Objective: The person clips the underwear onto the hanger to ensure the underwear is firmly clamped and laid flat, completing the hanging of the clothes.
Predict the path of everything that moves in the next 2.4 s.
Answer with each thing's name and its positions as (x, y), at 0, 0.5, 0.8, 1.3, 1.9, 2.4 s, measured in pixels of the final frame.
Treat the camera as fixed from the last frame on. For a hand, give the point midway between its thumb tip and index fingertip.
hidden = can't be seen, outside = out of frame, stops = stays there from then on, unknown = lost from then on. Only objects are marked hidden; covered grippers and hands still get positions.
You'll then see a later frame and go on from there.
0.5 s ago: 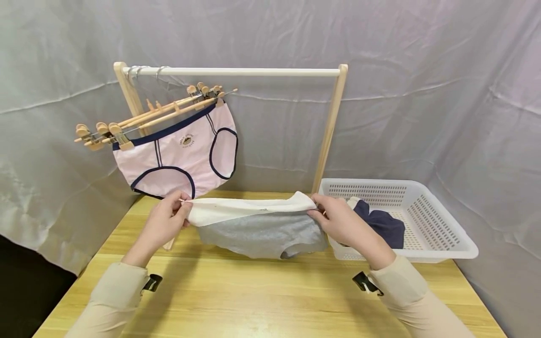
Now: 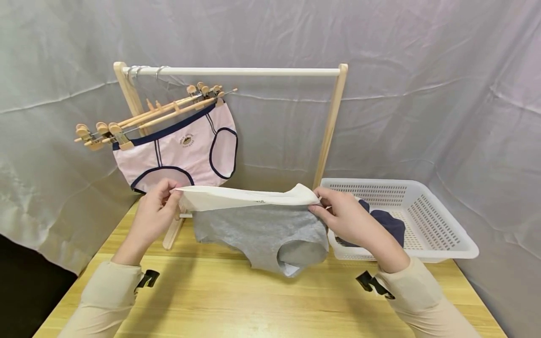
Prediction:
gray underwear with white waistband: (255, 227) (248, 234) (247, 272) stops
left hand: (184, 191) (191, 184) (216, 211) (232, 246) (230, 253) (229, 254)
right hand: (310, 208) (306, 217) (301, 229) (289, 232) (286, 227) (294, 218)

